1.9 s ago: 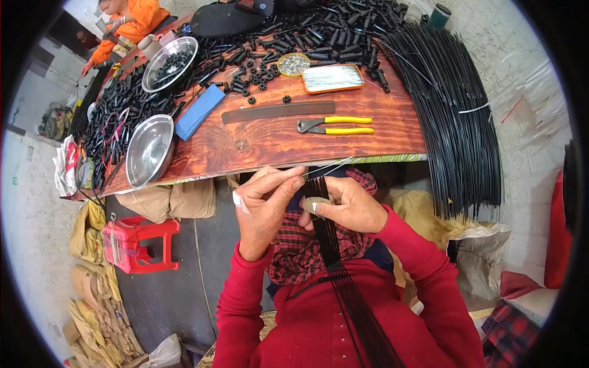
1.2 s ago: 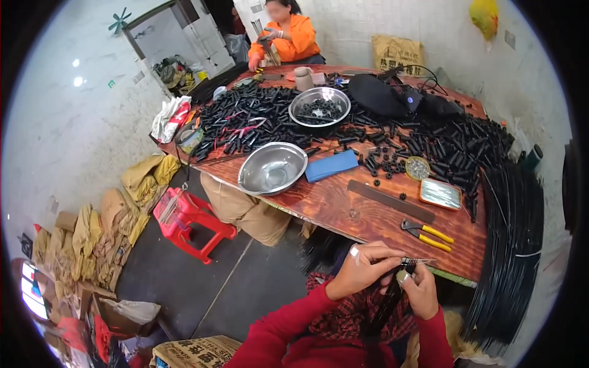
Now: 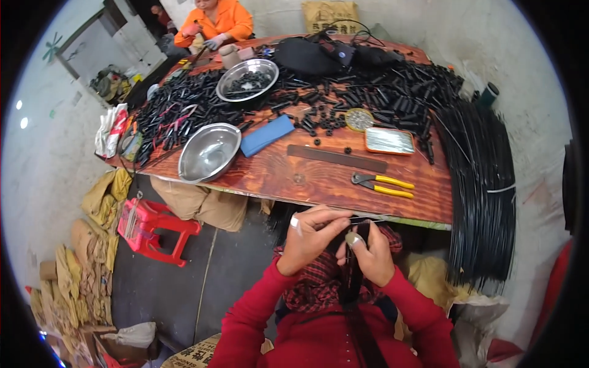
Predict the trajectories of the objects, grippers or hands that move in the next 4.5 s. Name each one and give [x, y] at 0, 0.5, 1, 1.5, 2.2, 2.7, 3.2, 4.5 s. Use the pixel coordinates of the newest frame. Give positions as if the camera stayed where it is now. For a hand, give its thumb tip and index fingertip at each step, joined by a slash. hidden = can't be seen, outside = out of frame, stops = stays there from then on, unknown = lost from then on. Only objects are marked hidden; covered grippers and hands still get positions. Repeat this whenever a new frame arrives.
bundle of black umbrella ribs: [350, 299] [355, 293] [359, 285] [360, 283] [362, 280] [363, 272] [359, 282] [356, 307]
left hand: [343, 223]/[347, 214] [326, 178]/[331, 174] [328, 143]/[323, 137] [312, 113]/[313, 110] [319, 117]/[318, 115] [320, 111]/[318, 103] [304, 175]/[304, 169] [333, 218]/[343, 216]
right hand: [353, 235]/[352, 231] [360, 227]/[358, 224] [360, 220]/[358, 217] [361, 220]/[357, 214] [367, 223]/[365, 214] [367, 214]/[364, 209] [368, 220]/[365, 212] [355, 242]/[351, 238]

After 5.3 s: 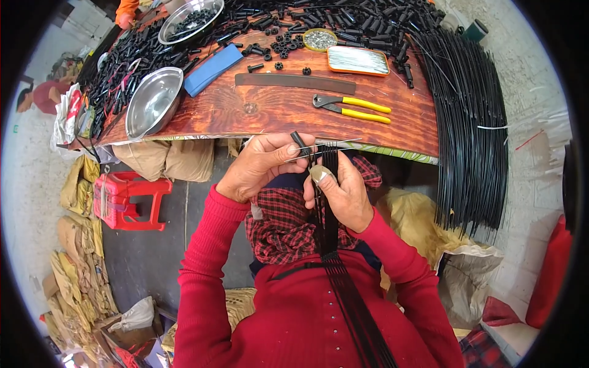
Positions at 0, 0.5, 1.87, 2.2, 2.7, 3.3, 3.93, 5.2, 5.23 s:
small black plastic notch piece: [300, 144] [301, 145] [305, 144] [306, 141] [298, 138] [291, 142] [290, 139] [283, 142] [284, 139]
left hand: [295, 146]/[307, 138] [296, 148]/[309, 142] [290, 156]/[299, 137] [303, 155]/[307, 135] [298, 150]/[298, 132] [291, 156]/[294, 137] [291, 152]/[292, 134] [278, 154]/[285, 136] [279, 153]/[286, 136]
right hand: [317, 167]/[313, 166] [317, 168]/[314, 167] [315, 164]/[310, 155] [314, 163]/[309, 155] [309, 166]/[304, 158] [304, 166]/[296, 164] [311, 161]/[299, 172] [300, 159]/[286, 172] [301, 157]/[286, 167]

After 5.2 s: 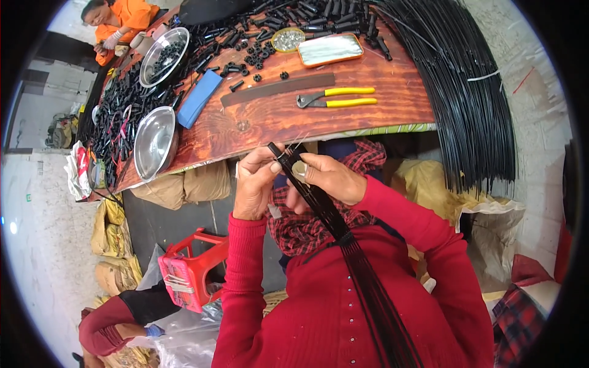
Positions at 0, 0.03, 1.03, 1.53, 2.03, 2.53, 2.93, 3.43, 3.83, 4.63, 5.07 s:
bundle of black umbrella ribs: [345, 239] [345, 237] [338, 228] [341, 214] [343, 205] [341, 227] [344, 234] [344, 228] stops
small black plastic notch piece: [277, 153] [277, 150] [288, 132] [298, 122] [298, 118] [277, 137] [282, 144] hidden hidden hidden hidden
black plastic umbrella runner tube: hidden hidden hidden hidden hidden [260, 113] [265, 122] [269, 123] [270, 124] [265, 122] [271, 124]
left hand: [275, 164]/[278, 146] [277, 163]/[279, 145] [287, 145]/[290, 130] [229, 48]/[230, 46] [229, 48]/[224, 53] [257, 127]/[268, 110] [263, 134]/[274, 122] [273, 130]/[281, 120] [270, 129]/[276, 113] [266, 128]/[268, 106] [272, 131]/[276, 110]
right hand: [295, 165]/[287, 178] [294, 163]/[286, 174] [299, 141]/[290, 146] [308, 131]/[301, 136] [309, 126]/[300, 133] [292, 147]/[283, 151] [294, 152]/[283, 153] [295, 147]/[283, 148] stops

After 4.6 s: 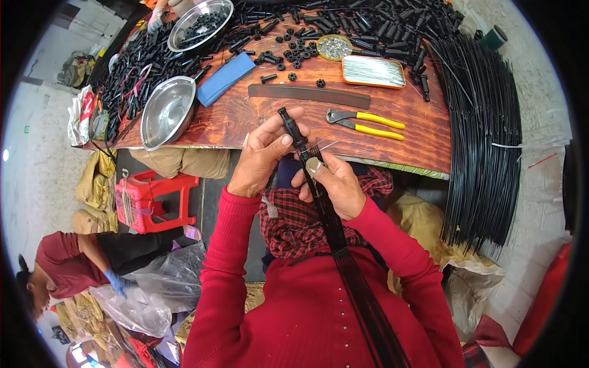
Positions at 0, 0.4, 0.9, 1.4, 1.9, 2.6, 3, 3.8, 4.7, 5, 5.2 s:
bundle of black umbrella ribs: [340, 252] [340, 252] [340, 252] [341, 251] [342, 251] [343, 249] [343, 250] [326, 158] [271, 144] stops
black plastic umbrella runner tube: [292, 128] [297, 131] [296, 135] [291, 136] [289, 140] [288, 141] [289, 144] [329, 68] [271, 82] [275, 89] [271, 84]
left hand: [293, 136]/[299, 112] [297, 139]/[305, 117] [295, 142]/[304, 121] [286, 144]/[297, 123] [286, 153]/[294, 125] [300, 171]/[290, 126] [295, 169]/[291, 130] [348, 176]/[295, 126] [274, 108]/[265, 86] [273, 113]/[267, 91] [271, 110]/[267, 92]
right hand: [312, 161]/[300, 158] [314, 160]/[301, 159] [313, 162]/[299, 160] [312, 163]/[298, 161] [312, 165]/[296, 166] [311, 168]/[296, 172] [309, 169]/[296, 169] [336, 99]/[328, 93] [284, 115]/[285, 93] [287, 118]/[287, 96] [284, 115]/[283, 94]

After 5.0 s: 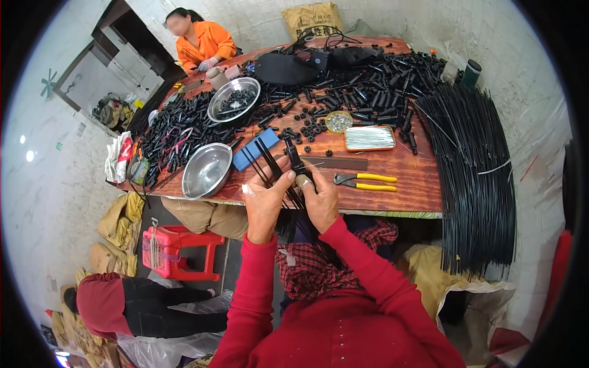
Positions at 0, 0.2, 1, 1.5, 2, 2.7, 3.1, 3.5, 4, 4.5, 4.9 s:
left hand: [292, 173]/[288, 158] [291, 171]/[288, 159] [303, 171]/[300, 159] [298, 169]/[298, 160] [294, 174]/[291, 164] [294, 178]/[295, 166] [298, 179]/[296, 164] [297, 178]/[296, 160] [302, 182]/[298, 163] stops
right hand: [303, 178]/[302, 162] [300, 176]/[299, 161] [307, 179]/[309, 161] [304, 182]/[307, 162] [309, 185]/[308, 182] [304, 190]/[306, 189] [306, 188]/[309, 187] [306, 189]/[308, 188] [301, 191]/[309, 190] [301, 190]/[306, 188] [303, 187]/[311, 187]

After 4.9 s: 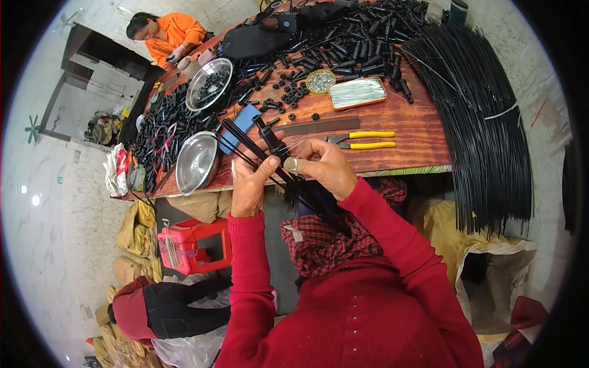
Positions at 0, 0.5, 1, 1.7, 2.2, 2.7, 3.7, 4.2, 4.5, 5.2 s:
bundle of black umbrella ribs: [289, 183] [289, 186] [291, 185] [294, 185] [288, 187] [285, 196] [290, 188] stops
black plastic umbrella runner tube: [267, 134] [265, 142] [270, 138] [271, 139] [261, 152] [261, 158] [276, 148] [273, 150] [272, 149] [282, 147]
left hand: [282, 159]/[278, 138] [287, 165]/[280, 142] [290, 162]/[284, 139] [291, 159]/[285, 141] [285, 177]/[278, 153] [283, 185]/[277, 153] [295, 170]/[291, 148] [296, 177]/[288, 152] [295, 170]/[290, 149] [301, 169]/[295, 150]
right hand: [289, 162]/[299, 160] [292, 174]/[303, 171] [302, 160]/[309, 160] [299, 172]/[304, 166] [298, 179]/[299, 176] [291, 172]/[281, 166] [307, 171]/[302, 165] [315, 174]/[311, 165] [315, 183]/[310, 172] [313, 165]/[313, 153]

